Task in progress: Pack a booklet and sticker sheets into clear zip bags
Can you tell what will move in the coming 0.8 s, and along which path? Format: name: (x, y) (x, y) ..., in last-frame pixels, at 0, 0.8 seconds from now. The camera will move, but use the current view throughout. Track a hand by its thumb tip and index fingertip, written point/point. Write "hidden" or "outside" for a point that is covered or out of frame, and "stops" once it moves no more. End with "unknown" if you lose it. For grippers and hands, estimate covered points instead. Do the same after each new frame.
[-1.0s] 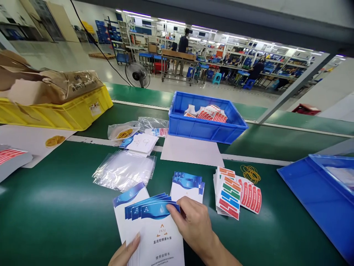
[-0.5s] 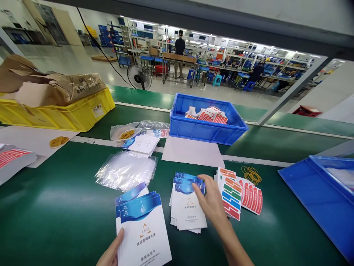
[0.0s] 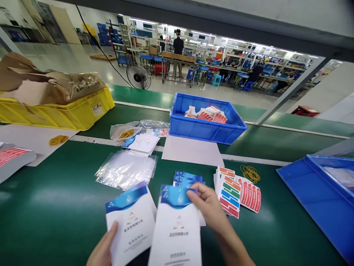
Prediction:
stack of blue and white booklets: (132, 223) (135, 212)
left hand: (122, 226)/(116, 215) (129, 216)/(114, 205)
right hand: (188, 191)/(188, 197) (142, 203)/(147, 199)

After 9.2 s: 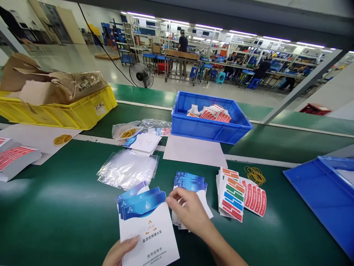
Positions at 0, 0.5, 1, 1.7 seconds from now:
stack of blue and white booklets: (148, 228) (154, 230) (148, 228) (158, 230)
right hand: (170, 196)/(171, 203) (170, 199)/(172, 212) (186, 197)/(187, 209) (168, 197)/(172, 206)

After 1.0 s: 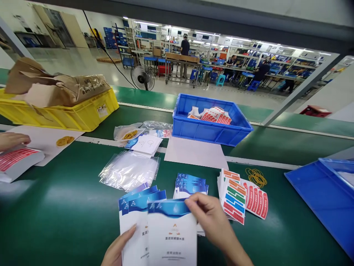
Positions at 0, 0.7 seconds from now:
stack of blue and white booklets: (150, 229) (160, 231)
right hand: (188, 198)/(189, 210) (170, 198)/(174, 207)

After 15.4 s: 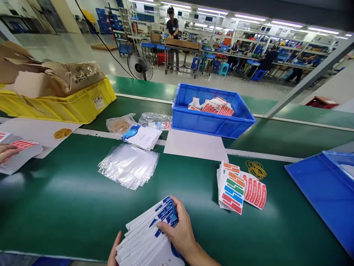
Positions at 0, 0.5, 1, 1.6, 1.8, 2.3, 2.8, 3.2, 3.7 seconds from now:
stack of blue and white booklets: (149, 236) (151, 224) (153, 211) (156, 204) (157, 199) (159, 200) (157, 201) (157, 201) (164, 193)
right hand: (158, 222)/(169, 197) (181, 226)/(183, 197) (174, 225)/(172, 204) (168, 215)/(174, 183) (174, 210)/(178, 172) (175, 185)/(176, 177) (176, 190)/(172, 191) (178, 190)/(183, 173) (180, 182)/(177, 174)

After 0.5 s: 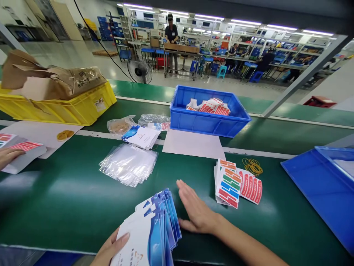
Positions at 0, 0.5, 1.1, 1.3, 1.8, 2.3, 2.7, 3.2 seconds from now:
stack of blue and white booklets: (149, 218) (150, 206) (153, 199) (154, 195) (156, 195) (153, 196) (154, 195) (160, 189)
right hand: (177, 219)/(178, 190) (170, 217)/(168, 199) (164, 209)/(171, 180) (170, 203)/(174, 168) (171, 180)/(172, 173) (172, 185)/(168, 186) (173, 185)/(179, 169) (175, 177)/(173, 171)

